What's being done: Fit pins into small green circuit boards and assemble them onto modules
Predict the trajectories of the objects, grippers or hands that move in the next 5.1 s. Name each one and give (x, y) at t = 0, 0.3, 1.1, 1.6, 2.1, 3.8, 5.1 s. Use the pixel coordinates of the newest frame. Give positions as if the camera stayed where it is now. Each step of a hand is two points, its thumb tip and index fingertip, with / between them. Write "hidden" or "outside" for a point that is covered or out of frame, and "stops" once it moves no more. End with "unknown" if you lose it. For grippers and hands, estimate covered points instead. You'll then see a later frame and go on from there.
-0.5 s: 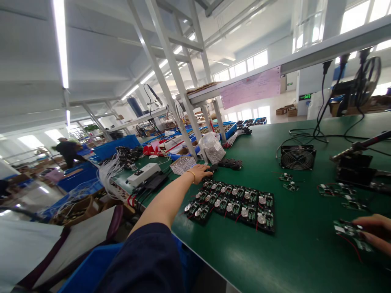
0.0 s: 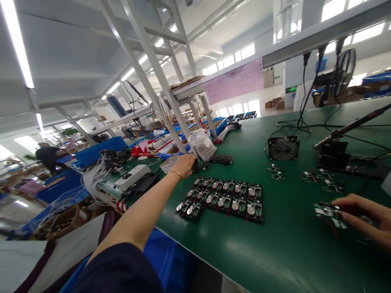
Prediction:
black plastic module with silver disc: (195, 165) (238, 206) (293, 271) (304, 282) (257, 254) hidden (208, 212)
small green circuit board with red wire: (330, 213) (324, 234) (303, 261) (306, 270) (258, 249) hidden (210, 212)
small green circuit board with red wire: (277, 176) (277, 176) (277, 176) (277, 176) (277, 176) (277, 176) (314, 190)
left hand: (190, 171)/(195, 159) (239, 211)/(242, 194) outside/(287, 235) outside/(304, 262) (253, 272)/(256, 248) (230, 217)/(244, 210) (318, 193)/(311, 179)
right hand: (337, 215)/(329, 206) (331, 233)/(323, 227) (316, 264)/(312, 261) (315, 269)/(310, 266) (321, 255)/(309, 234) (373, 232)/(352, 217) (337, 210)/(335, 213)

